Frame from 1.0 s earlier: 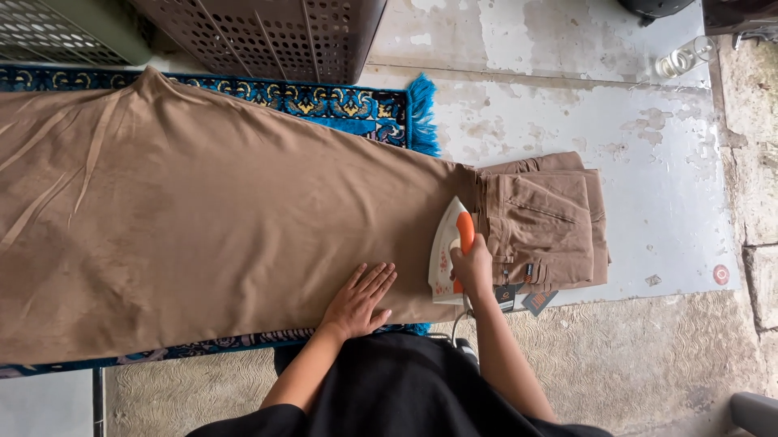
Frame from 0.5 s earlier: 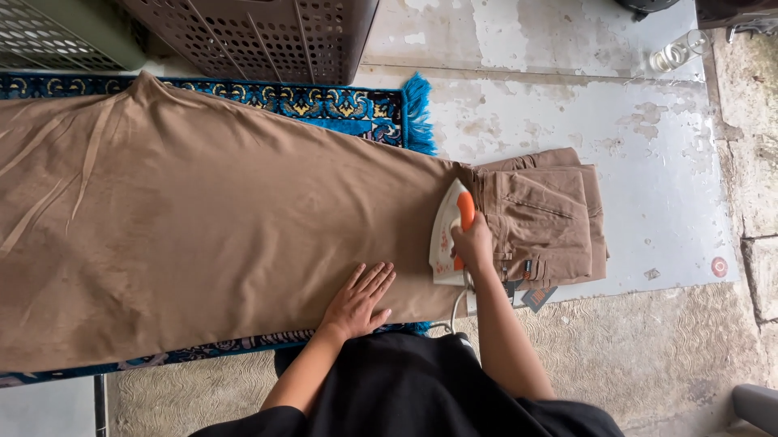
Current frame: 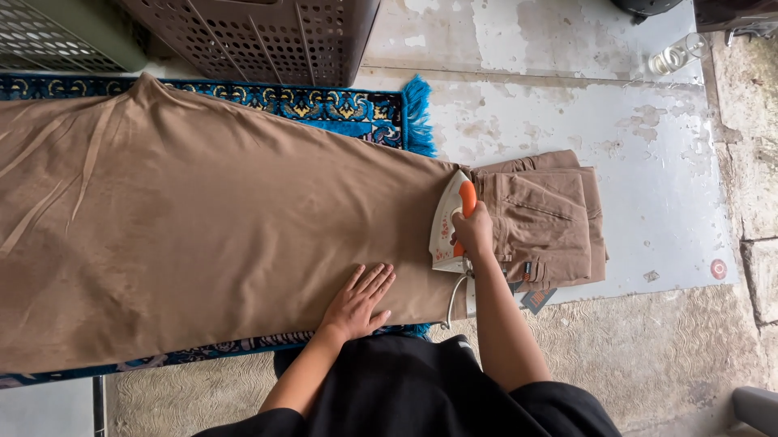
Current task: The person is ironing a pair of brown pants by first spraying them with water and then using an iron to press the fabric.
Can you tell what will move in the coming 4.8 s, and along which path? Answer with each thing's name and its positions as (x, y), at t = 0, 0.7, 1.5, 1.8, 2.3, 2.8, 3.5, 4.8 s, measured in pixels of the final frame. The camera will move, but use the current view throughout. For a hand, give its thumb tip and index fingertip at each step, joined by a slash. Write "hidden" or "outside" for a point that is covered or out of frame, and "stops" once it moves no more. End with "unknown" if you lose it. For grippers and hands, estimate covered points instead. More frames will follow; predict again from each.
white iron with orange handle: (452, 223) (451, 223) (449, 219) (447, 278) (452, 231) (452, 239) (452, 253) (448, 277)
right hand: (459, 217)/(465, 211) (457, 218)/(463, 212) (456, 215)/(461, 208) (450, 285)/(454, 278) (458, 228)/(463, 221) (453, 236)/(462, 226) (456, 253)/(462, 246) (448, 285)/(456, 273)

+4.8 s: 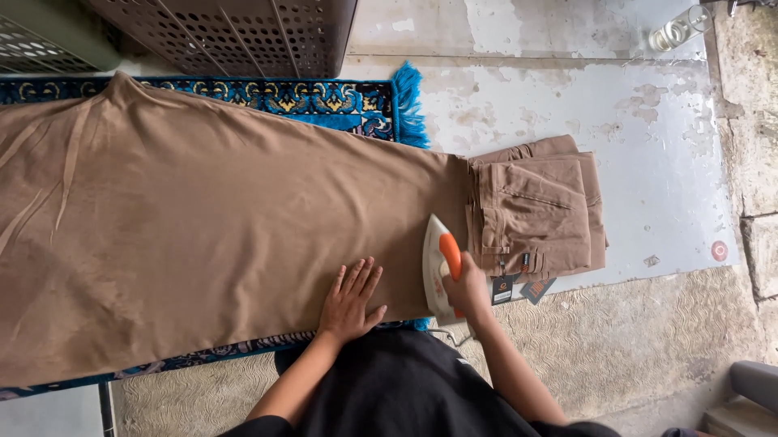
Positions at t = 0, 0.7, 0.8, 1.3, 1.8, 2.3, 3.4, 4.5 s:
white iron with orange handle: (444, 269) (433, 281) (432, 286) (430, 197) (411, 280) (401, 189) (364, 180) (352, 297)
left hand: (383, 308)/(380, 267) (382, 302)/(379, 266) (382, 303)/(378, 266) (381, 304)/(376, 266) (349, 300)/(324, 269) (351, 301)/(327, 269) (322, 301)/(287, 275) (272, 316)/(242, 298)
right hand: (444, 278)/(451, 266) (437, 291)/(442, 274) (431, 298)/(439, 285) (431, 195)/(434, 182) (425, 294)/(410, 268) (404, 190)/(403, 171) (365, 183)/(361, 159) (373, 304)/(364, 298)

